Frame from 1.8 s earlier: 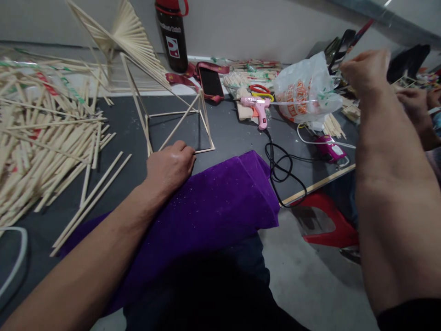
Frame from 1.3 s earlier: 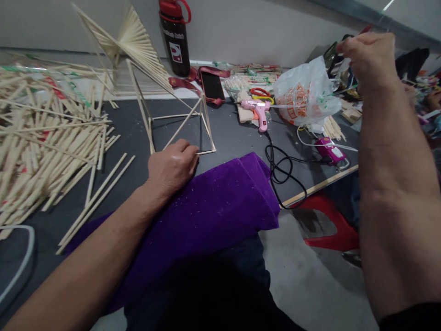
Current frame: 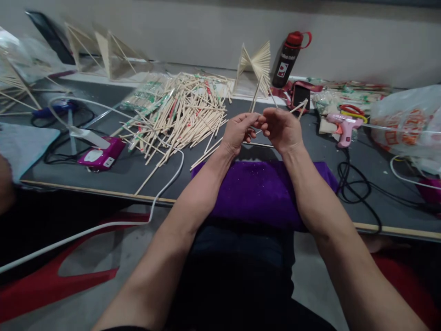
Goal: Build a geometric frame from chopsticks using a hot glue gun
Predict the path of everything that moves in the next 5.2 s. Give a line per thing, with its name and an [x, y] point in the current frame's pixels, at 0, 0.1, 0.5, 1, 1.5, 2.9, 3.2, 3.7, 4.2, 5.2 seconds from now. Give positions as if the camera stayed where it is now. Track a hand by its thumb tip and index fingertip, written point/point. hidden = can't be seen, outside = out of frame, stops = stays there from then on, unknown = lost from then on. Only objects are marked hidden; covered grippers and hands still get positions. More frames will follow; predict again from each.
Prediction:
chopstick geometric frame: [276, 106] [276, 106] [276, 106] [276, 106] [276, 106] [276, 106] [263, 119] [266, 119] [267, 121] [275, 116]
left hand: [260, 111]/[261, 121] [262, 107]/[261, 121] [257, 110]/[257, 122] [264, 111]/[260, 125] [252, 121]/[252, 128] [235, 144]/[241, 144] [241, 142]/[242, 152] [239, 140]/[247, 143] [241, 141]/[248, 144] [251, 142]/[257, 142]
right hand: [271, 99]/[266, 114] [270, 102]/[265, 112] [254, 111]/[254, 122] [257, 111]/[256, 111] [247, 125]/[249, 124] [266, 148]/[262, 149] [265, 145]/[262, 145] [264, 145]/[260, 144] [263, 144]/[260, 144] [272, 141]/[267, 143]

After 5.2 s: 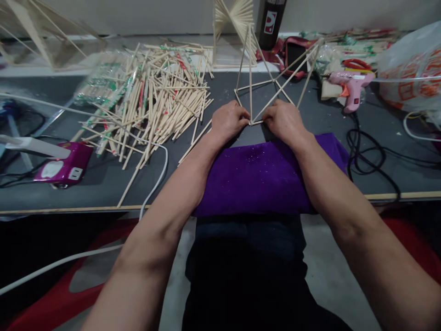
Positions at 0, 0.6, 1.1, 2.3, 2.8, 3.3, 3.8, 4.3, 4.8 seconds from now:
pink hot glue gun: [352, 86] [352, 86] [352, 86] [352, 86] [352, 86] [352, 83] [412, 34] outside [296, 127]
left hand: [243, 122]/[250, 122] [243, 121]/[249, 120] [246, 121]/[249, 120] [253, 123]/[255, 123] [252, 123]/[254, 124] [252, 123]/[254, 124] [253, 123]/[254, 124] [253, 123]/[255, 124] [251, 120]/[258, 122]
right hand: [268, 118]/[262, 121] [266, 117]/[261, 121] [266, 117]/[262, 122] [353, 100]/[362, 94] [353, 107]/[349, 105] [347, 101]/[349, 101] [367, 81]/[379, 64] [400, 86]/[412, 65] [296, 145]/[298, 145]

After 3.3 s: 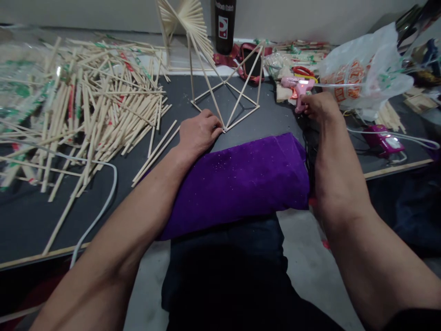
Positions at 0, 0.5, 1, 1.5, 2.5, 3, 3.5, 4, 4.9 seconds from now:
pink hot glue gun: [300, 89] [333, 51] [353, 43] [250, 136] [230, 129] [232, 129] [234, 130] stops
left hand: [219, 130]/[221, 130] [219, 130]/[221, 130] [220, 129]/[222, 130] [216, 127]/[225, 128] [219, 127]/[231, 124] [216, 128]/[229, 126] [217, 127]/[229, 126] [220, 126]/[231, 122] [218, 126]/[228, 124]
right hand: [300, 104]/[301, 105] [311, 88]/[317, 74] [332, 94]/[337, 77] [260, 149]/[261, 149] [248, 139]/[255, 136] stops

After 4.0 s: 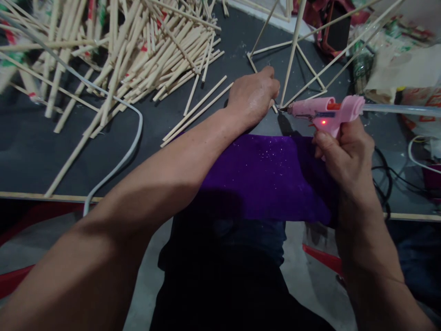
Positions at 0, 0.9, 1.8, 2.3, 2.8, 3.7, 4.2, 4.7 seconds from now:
pink hot glue gun: [327, 115] [327, 116] outside outside outside [383, 89] [391, 88] [391, 88]
left hand: [275, 102]/[286, 102] [273, 101]/[279, 103] [270, 99]/[274, 104] [269, 97]/[266, 100] [270, 97]/[267, 101] [269, 99]/[270, 102] stops
right hand: [314, 134]/[320, 132] [314, 134]/[320, 132] [430, 108]/[397, 109] outside [415, 99]/[416, 98] [378, 103]/[378, 100] [280, 111]/[289, 106] [281, 110]/[293, 101]

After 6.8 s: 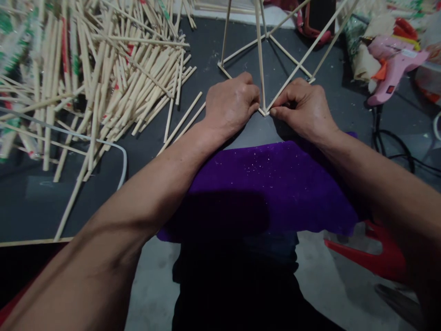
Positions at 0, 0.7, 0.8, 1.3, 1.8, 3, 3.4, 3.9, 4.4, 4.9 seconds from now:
chopstick geometric frame: [271, 50] [273, 48] [272, 47] [271, 44] [276, 41] [276, 41] [277, 41] [278, 38] [277, 37] [277, 41]
pair of loose wooden chopsticks: [183, 121] [183, 121] [183, 121] [183, 121] [183, 121] [183, 121] [150, 133] [155, 119] stops
left hand: [256, 101]/[259, 112] [257, 101]/[258, 109] [258, 101]/[259, 109] [256, 102]/[256, 108] [266, 109]/[265, 113] [261, 112]/[260, 115] [188, 114]/[191, 112] [248, 117]/[254, 118] [258, 102]/[259, 107] [262, 113]/[261, 116]
right hand: [264, 111]/[270, 111] [265, 111]/[268, 110] [267, 109]/[268, 108] [264, 112]/[268, 109] [265, 112]/[269, 108] [274, 111]/[271, 110] [276, 109]/[270, 109] [276, 110]/[269, 110] [271, 95]/[275, 100] [272, 97]/[274, 106]

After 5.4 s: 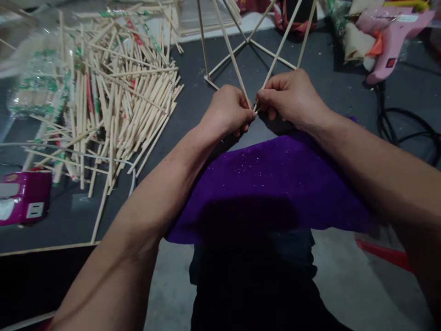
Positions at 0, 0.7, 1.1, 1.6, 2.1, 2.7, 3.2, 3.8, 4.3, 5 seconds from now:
chopstick geometric frame: [252, 46] [252, 41] [252, 40] [251, 41] [252, 40] [249, 40] [245, 41] [263, 47] [272, 65] [255, 62]
left hand: [254, 115]/[253, 120] [249, 118]/[252, 119] [250, 123]/[251, 119] [248, 119]/[250, 121] [248, 118]/[250, 120] [248, 116]/[250, 120] [246, 115]/[248, 118] [237, 121]/[237, 112] [234, 131]/[240, 123] [227, 123]/[226, 117]
right hand: [256, 96]/[259, 106] [306, 72]/[307, 71] [300, 80]/[293, 74] [299, 82]/[293, 73] [300, 83]/[292, 73] [298, 83]/[291, 72] [299, 83]/[291, 73] [304, 63]/[300, 58] [297, 82]/[297, 78] [289, 83]/[288, 78]

